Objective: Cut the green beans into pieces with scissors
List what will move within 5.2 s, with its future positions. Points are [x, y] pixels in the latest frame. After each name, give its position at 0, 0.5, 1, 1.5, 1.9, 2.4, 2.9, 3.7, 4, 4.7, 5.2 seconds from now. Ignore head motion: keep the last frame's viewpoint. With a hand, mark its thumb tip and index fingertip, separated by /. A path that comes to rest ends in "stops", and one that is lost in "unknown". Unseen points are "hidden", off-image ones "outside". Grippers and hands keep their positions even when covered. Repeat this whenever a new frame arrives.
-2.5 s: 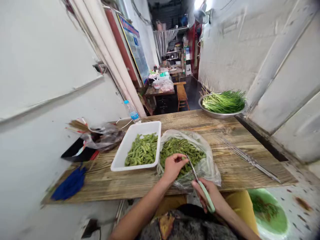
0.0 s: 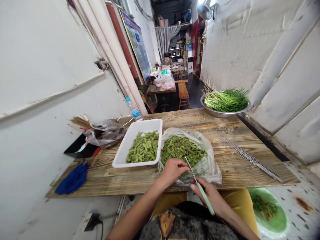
scissors with pale green handles: [198, 185] [202, 182] [201, 183] [200, 181] [199, 180] [203, 180] [202, 182] [202, 179] [202, 181] [204, 176] [203, 181]
green bean pod: [187, 168] [180, 157] [187, 164] [185, 166] [176, 157] hidden hidden hidden hidden hidden hidden
green bean pod: hidden hidden hidden hidden hidden hidden [188, 163] [186, 162] [187, 162] [152, 144] hidden
left hand: [190, 168]/[189, 169] [182, 154]/[183, 156] [191, 164]/[186, 162] [190, 164]/[188, 165] [176, 155]/[176, 155] [189, 167]/[189, 170] [188, 163]/[187, 162] [189, 162]/[188, 160] [188, 159]/[185, 159] [159, 143]/[157, 142] [185, 164]/[185, 167]
right hand: [191, 186]/[191, 186] [195, 180]/[192, 182] [193, 181]/[191, 182] unknown

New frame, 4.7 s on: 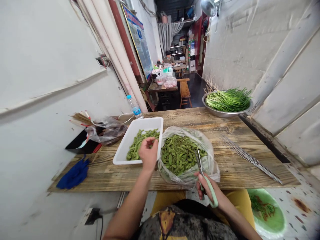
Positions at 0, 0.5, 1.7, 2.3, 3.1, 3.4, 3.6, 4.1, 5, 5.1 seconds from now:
scissors with pale green handles: [204, 176] [203, 180] [202, 179] [199, 181] [202, 178] [203, 181] [200, 182] [202, 180] stops
green bean pod: hidden hidden [183, 156] [188, 167] hidden hidden hidden hidden hidden hidden
green bean pod: hidden hidden hidden hidden hidden [184, 160] [187, 163] [187, 161] [190, 165] [181, 160]
left hand: [160, 142]/[158, 140] [185, 164]/[185, 166] [187, 157]/[185, 156] [191, 165]/[190, 170] [183, 163]/[184, 163] [186, 162]/[188, 163] [188, 162]/[189, 164] [189, 160]/[186, 159] [190, 161]/[185, 164] [179, 154]/[176, 157]
right hand: [198, 175]/[195, 179] [197, 177]/[194, 180] [195, 179]/[193, 178] [193, 183]/[191, 179] [198, 176]/[193, 179] [196, 179]/[194, 183] [194, 181]/[192, 181] [195, 179]/[193, 181] stops

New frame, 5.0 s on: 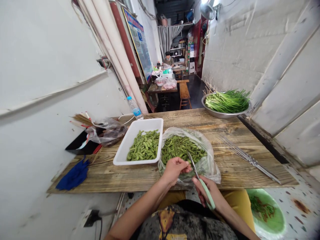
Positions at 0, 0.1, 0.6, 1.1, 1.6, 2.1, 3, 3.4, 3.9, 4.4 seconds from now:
green bean pod: [189, 165] [181, 160] hidden hidden hidden hidden hidden hidden hidden hidden
green bean pod: hidden hidden hidden [186, 158] [191, 164] [187, 166] hidden hidden hidden hidden
green bean pod: hidden hidden hidden hidden hidden hidden hidden hidden [186, 165] [179, 154]
left hand: [189, 161]/[185, 164] [179, 154]/[176, 157] [185, 164]/[181, 164] [182, 158]/[185, 157] [188, 164]/[191, 163] [190, 165]/[186, 163] [151, 142]/[149, 137] [181, 164]/[184, 166] [187, 164]/[186, 168] [182, 152]/[181, 155]

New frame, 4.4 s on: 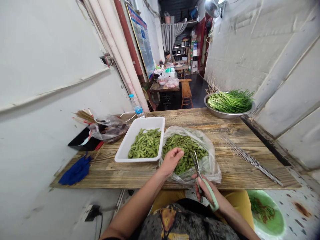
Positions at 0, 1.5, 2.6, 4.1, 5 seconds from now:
left hand: [184, 152]/[183, 155] [188, 163]/[188, 164] [190, 163]/[191, 165] [186, 159]/[184, 160] [185, 162]/[186, 162]
right hand: [197, 178]/[192, 179] [197, 179]/[193, 181] [193, 182]/[192, 178] [196, 175]/[197, 184] [194, 180]/[191, 183]

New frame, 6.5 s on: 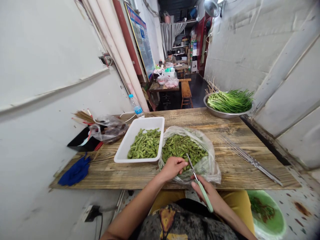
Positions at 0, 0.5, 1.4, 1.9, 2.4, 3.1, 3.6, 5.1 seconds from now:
green bean pod: hidden hidden hidden hidden hidden hidden [185, 154] [189, 160]
left hand: [189, 163]/[185, 170] [174, 151]/[175, 153] [186, 159]/[188, 159] [191, 163]/[189, 163] [193, 161]/[189, 162] [179, 149]/[181, 150] [187, 155]/[186, 153] [190, 157]/[186, 158]
right hand: [192, 183]/[190, 180] [194, 180]/[193, 181] [193, 181]/[191, 183] [192, 181]/[192, 183] [194, 178]/[192, 182] [197, 177]/[193, 178] [194, 180]/[192, 181] [194, 177]/[191, 180]

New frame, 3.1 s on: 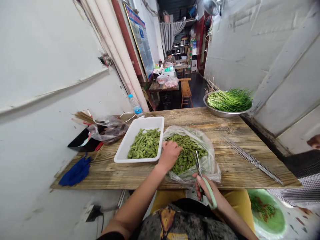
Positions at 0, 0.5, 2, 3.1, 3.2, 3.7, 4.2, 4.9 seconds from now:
green bean pod: hidden [185, 154] [189, 159] hidden hidden hidden hidden hidden
left hand: [178, 149]/[181, 149] [186, 154]/[186, 152] [190, 157]/[186, 158] [183, 162]/[183, 165] [184, 160]/[185, 160] [187, 159]/[187, 159] [188, 159]/[187, 159] [187, 157]/[185, 159]
right hand: [197, 177]/[193, 178] [194, 179]/[192, 181] [193, 177]/[191, 179] [196, 177]/[193, 178] [196, 177]/[193, 179] [192, 179]/[191, 181] stops

